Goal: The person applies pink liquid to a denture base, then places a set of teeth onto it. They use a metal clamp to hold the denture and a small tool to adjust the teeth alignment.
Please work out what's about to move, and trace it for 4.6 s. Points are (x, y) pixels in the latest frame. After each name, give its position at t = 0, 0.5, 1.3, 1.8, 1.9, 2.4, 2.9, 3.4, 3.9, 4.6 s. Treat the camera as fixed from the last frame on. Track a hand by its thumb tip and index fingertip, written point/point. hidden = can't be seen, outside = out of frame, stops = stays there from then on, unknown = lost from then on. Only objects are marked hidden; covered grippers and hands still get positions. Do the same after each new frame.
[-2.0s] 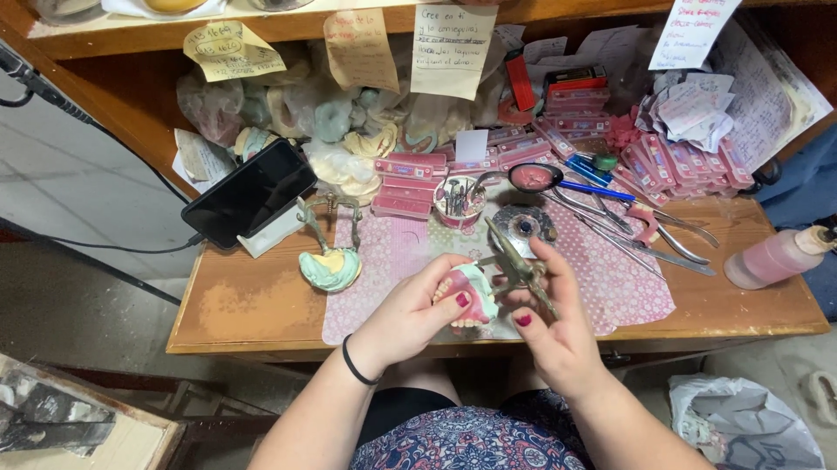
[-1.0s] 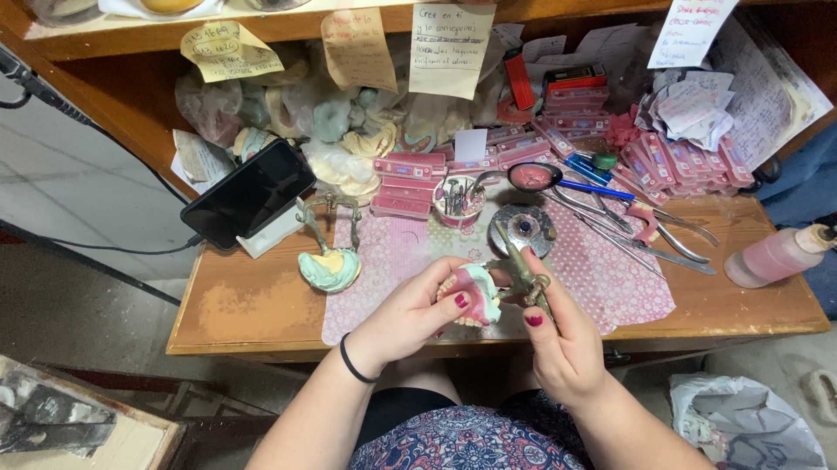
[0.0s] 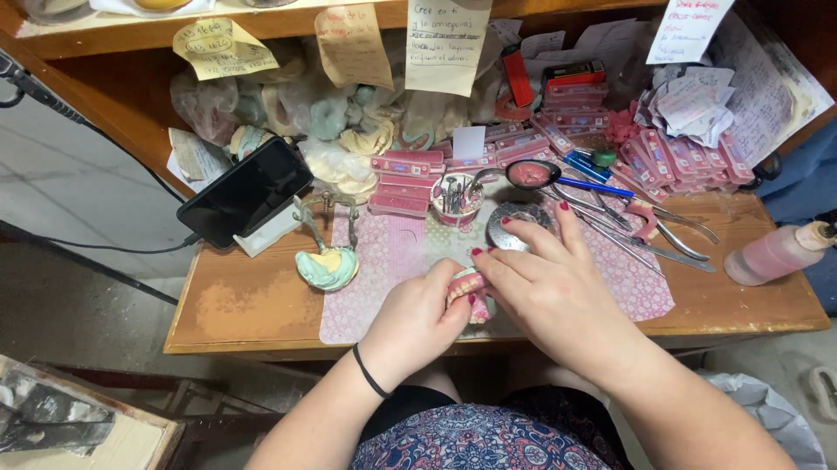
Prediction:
pink wax denture on plaster cast with metal articulator arm: (471, 290) (475, 294) (476, 297) (469, 294) (465, 282) (449, 260) (417, 232) (420, 210) (414, 211) (389, 208)
left hand: (464, 299)/(455, 288) (462, 301)/(458, 291) (461, 304)/(461, 291) (457, 303)/(462, 277) (453, 289)/(454, 272) (441, 277)/(437, 257) (410, 248)/(405, 227) (409, 222)/(403, 204) (403, 224)/(399, 206) (389, 220)/(378, 204)
right hand: (494, 282)/(481, 261) (487, 291)/(479, 260) (485, 292)/(481, 278) (483, 292)/(473, 275) (495, 278)/(489, 244) (511, 269)/(504, 266) (572, 160)/(567, 157) (537, 159)/(540, 151) (535, 161)/(536, 151) (409, 370)/(407, 300)

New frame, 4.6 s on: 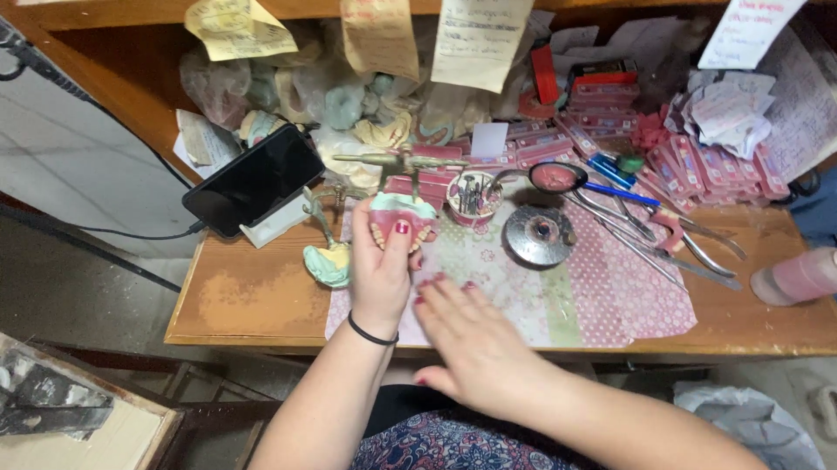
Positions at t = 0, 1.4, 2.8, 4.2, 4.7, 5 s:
pink wax denture on plaster cast with metal articulator arm: (403, 209) (418, 217) stops
left hand: (402, 222)/(392, 204) (420, 231)/(409, 208) (419, 233)/(409, 210) (410, 230)/(407, 211) (417, 233)/(405, 209) (419, 233)/(410, 211)
right hand: (416, 378)/(417, 306) (797, 345)/(820, 392) (638, 134)/(660, 118) (580, 163)/(577, 166) (599, 146)/(583, 147) (562, 276)/(579, 206)

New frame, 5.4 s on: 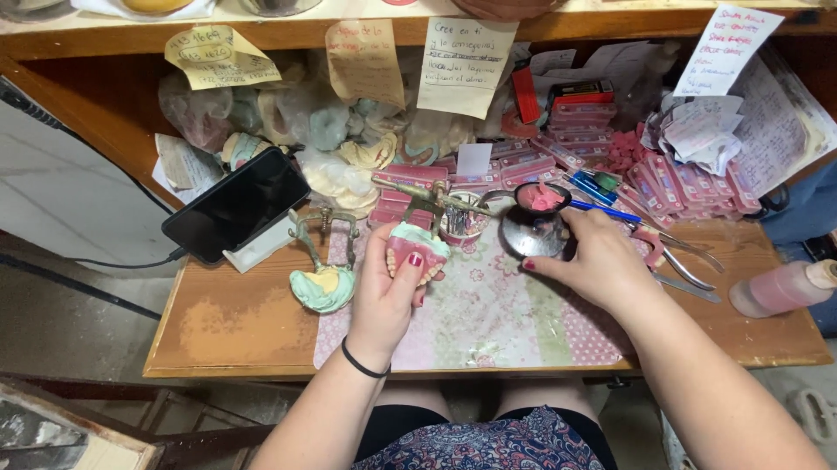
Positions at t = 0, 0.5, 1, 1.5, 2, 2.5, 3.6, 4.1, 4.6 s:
pink wax denture on plaster cast with metal articulator arm: (418, 240) (433, 256) (453, 283) (455, 281) (461, 273) stops
left hand: (405, 256)/(401, 230) (433, 270)/(424, 242) (452, 293)/(443, 265) (450, 297)/(444, 266) (455, 295)/(450, 255) (458, 290)/(451, 253) (453, 289)/(449, 251) (452, 288)/(454, 254) (448, 284)/(453, 254)
right hand: (526, 267)/(563, 217) (510, 295)/(510, 275) (470, 309)/(467, 287) (473, 301)/(470, 294) (468, 274)/(478, 279) (469, 275)/(472, 298) (494, 293)/(495, 299) (482, 302)/(468, 296) (481, 304)/(465, 288)

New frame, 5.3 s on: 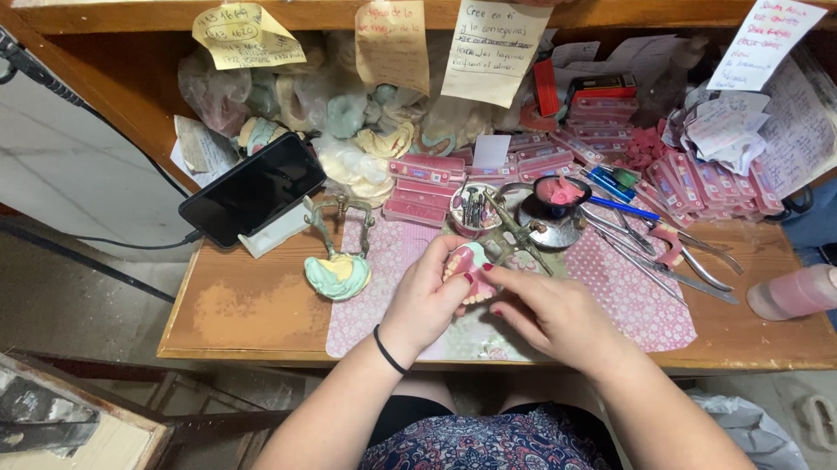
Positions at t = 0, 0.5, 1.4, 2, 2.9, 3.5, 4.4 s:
right hand: (499, 305)/(486, 273) (492, 306)/(476, 283) (569, 273)/(564, 272) (591, 174)/(578, 166) (584, 176)/(570, 176) (579, 181)/(582, 175) (575, 172)/(582, 169)

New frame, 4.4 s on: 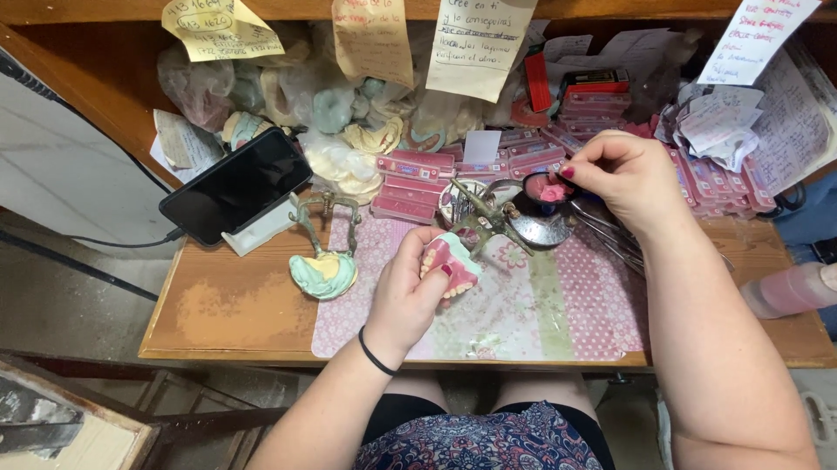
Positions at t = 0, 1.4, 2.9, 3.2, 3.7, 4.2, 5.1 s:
pink wax denture on plaster cast with metal articulator arm: (455, 256) (455, 256) (466, 291) (468, 289) (471, 290) (466, 292) (477, 291)
left hand: (440, 273)/(445, 243) (440, 273)/(446, 242) (465, 296)/(457, 266) (459, 291)/(457, 263) (467, 314)/(465, 262) (465, 310)/(463, 267) (476, 309)/(472, 268)
right hand: (565, 167)/(571, 165) (578, 176)/(582, 166) (575, 318)/(522, 249) (498, 333)/(477, 254) (508, 331)/(481, 265) (498, 328)/(482, 272) (492, 302)/(489, 277)

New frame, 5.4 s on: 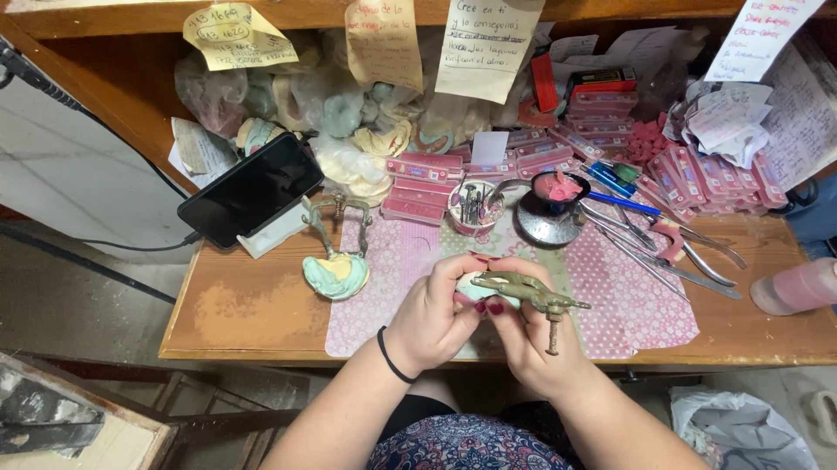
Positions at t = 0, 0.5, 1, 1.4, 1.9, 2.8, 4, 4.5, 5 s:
pink wax denture on plaster cast with metal articulator arm: (487, 286) (491, 289) (487, 288) (489, 282) (489, 279) (489, 278) (471, 273) (502, 311) (507, 339)
left hand: (480, 307)/(477, 264) (472, 305)/(481, 271) (479, 304)/(479, 266) (484, 299)/(479, 259) (489, 297)/(484, 259) (479, 297)/(482, 257) (476, 290)/(445, 248) (521, 331)/(495, 300) (515, 358)/(510, 284)
right hand: (497, 302)/(493, 269) (490, 297)/(500, 264) (490, 311)/(505, 246) (495, 313)/(496, 264) (500, 303)/(505, 251) (502, 295)/(506, 280) (506, 338)/(502, 283) (512, 328)/(516, 288) (527, 352)/(522, 309)

